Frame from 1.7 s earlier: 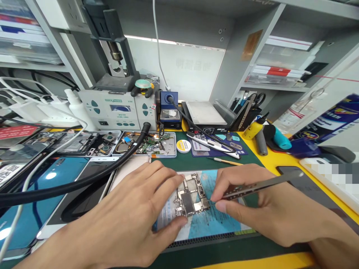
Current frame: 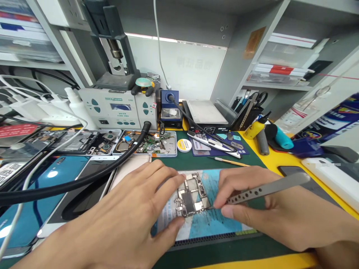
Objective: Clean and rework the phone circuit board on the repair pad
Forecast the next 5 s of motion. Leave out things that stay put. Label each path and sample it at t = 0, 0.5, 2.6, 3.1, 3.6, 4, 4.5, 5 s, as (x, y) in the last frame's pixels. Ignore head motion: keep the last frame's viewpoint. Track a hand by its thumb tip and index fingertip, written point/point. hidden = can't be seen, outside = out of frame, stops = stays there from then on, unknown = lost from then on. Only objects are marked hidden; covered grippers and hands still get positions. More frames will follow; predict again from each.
perforated metal tweezers: (259, 192) (261, 192) hidden (209, 184) (219, 200) (230, 199) (225, 194) (239, 183)

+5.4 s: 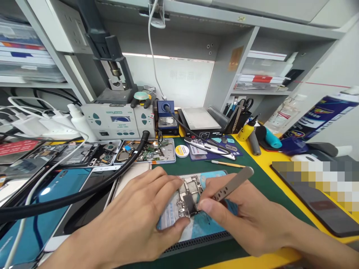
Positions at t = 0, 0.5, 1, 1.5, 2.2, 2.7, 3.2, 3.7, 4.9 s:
perforated metal tweezers: (225, 192) (224, 190) (227, 182) (227, 187) (221, 187) (220, 183) (229, 175) (222, 177) (232, 169)
left hand: (183, 215)/(185, 188) (182, 214)/(186, 188) (183, 212)/(187, 188) (183, 212)/(186, 189) (182, 211)/(186, 189) (183, 210)/(185, 186) (183, 214)/(187, 186) (179, 214)/(185, 185) (175, 206)/(189, 176)
right hand: (203, 204)/(214, 219) (201, 204)/(207, 215) (203, 196)/(209, 209) (204, 200)/(219, 214) (202, 202)/(205, 210) (201, 199)/(206, 209) (205, 188)/(212, 204) (206, 186)/(204, 194) (202, 170)/(200, 172)

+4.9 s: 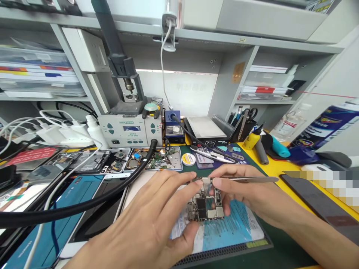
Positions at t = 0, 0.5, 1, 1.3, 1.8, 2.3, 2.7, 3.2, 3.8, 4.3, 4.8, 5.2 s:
phone circuit board: (205, 201) (198, 184) (195, 179) (196, 178) (195, 179) (200, 187) (207, 200) (208, 207) (207, 206) (209, 206) (210, 202) (209, 202)
perforated metal tweezers: (241, 179) (240, 174) (239, 177) (241, 179) (243, 180) (245, 177) (244, 179) (243, 182) (245, 183) (246, 182) (250, 182) (250, 182)
left hand: (185, 215)/(200, 185) (193, 205)/(183, 173) (191, 197)/(179, 175) (185, 197)/(180, 169) (187, 196)/(179, 169) (200, 209)/(187, 190) (196, 227)/(188, 169) (199, 231)/(194, 177) (200, 231)/(195, 181) (201, 234)/(192, 181) (196, 230)/(190, 175) (195, 223)/(191, 177)
right hand: (212, 179)/(209, 182) (212, 173)/(211, 171) (210, 174)/(211, 172) (211, 177)/(212, 174) (212, 178)/(211, 176) (215, 172)/(210, 173) (212, 173)/(207, 176) (211, 178)/(207, 183) (213, 178)/(207, 179) stops

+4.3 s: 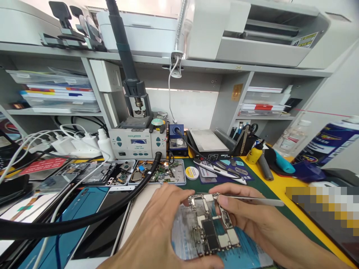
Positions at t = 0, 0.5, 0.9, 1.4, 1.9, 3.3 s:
phone circuit board: (213, 223) (214, 220) (213, 219) (213, 220) (211, 223) (204, 217)
perforated metal tweezers: (248, 200) (252, 200) (253, 200) (251, 200) (250, 200) (261, 187)
left hand: (206, 255)/(196, 196) (201, 251)/(194, 190) (199, 243)/(195, 193) (201, 241)/(196, 196) (199, 246)/(196, 191) (201, 237)/(194, 192)
right hand: (217, 195)/(211, 194) (219, 191)/(212, 191) (218, 193)/(212, 193) (217, 192)/(212, 193) (216, 195)/(209, 195) (243, 186)/(233, 177)

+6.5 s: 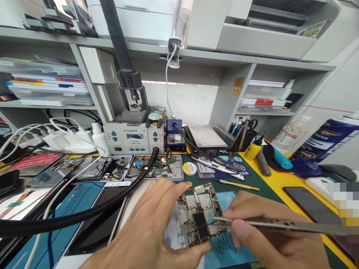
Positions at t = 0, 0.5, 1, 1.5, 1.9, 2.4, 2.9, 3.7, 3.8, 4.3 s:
phone circuit board: (203, 214) (204, 220) stops
perforated metal tweezers: (275, 226) (266, 219) (265, 223) (264, 223) (267, 224) (268, 224) (267, 226) (269, 229) stops
left hand: (195, 233)/(191, 187) (194, 242)/(194, 192) (195, 242)/(194, 191) (195, 242)/(196, 193) (195, 242)/(195, 191) (196, 242)/(197, 191) (196, 242)/(196, 192) (195, 243)/(197, 193) (195, 243)/(197, 194) (194, 241)/(193, 191)
right hand: (233, 218)/(228, 219) (231, 217)/(229, 229) (230, 219)/(228, 234) (231, 220)/(229, 235) (231, 221)/(231, 238) (232, 219)/(233, 240) (232, 222)/(233, 243) (231, 229)/(231, 242) (230, 230)/(231, 244) (232, 225)/(232, 240)

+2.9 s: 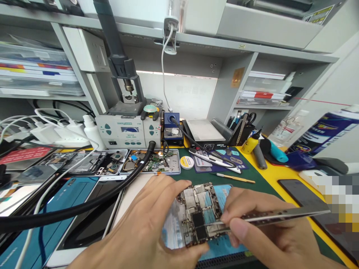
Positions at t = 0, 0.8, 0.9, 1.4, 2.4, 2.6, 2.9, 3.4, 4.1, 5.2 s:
perforated metal tweezers: (265, 218) (267, 222) (266, 222) (268, 223) (268, 224) (268, 225) (268, 222) (269, 223) stops
right hand: (228, 215)/(230, 235) (228, 221)/(227, 235) (227, 223)/(227, 236) (228, 218)/(228, 233) (230, 222)/(229, 235) (228, 222)/(227, 235) (228, 225)/(228, 239) (231, 220)/(230, 234) stops

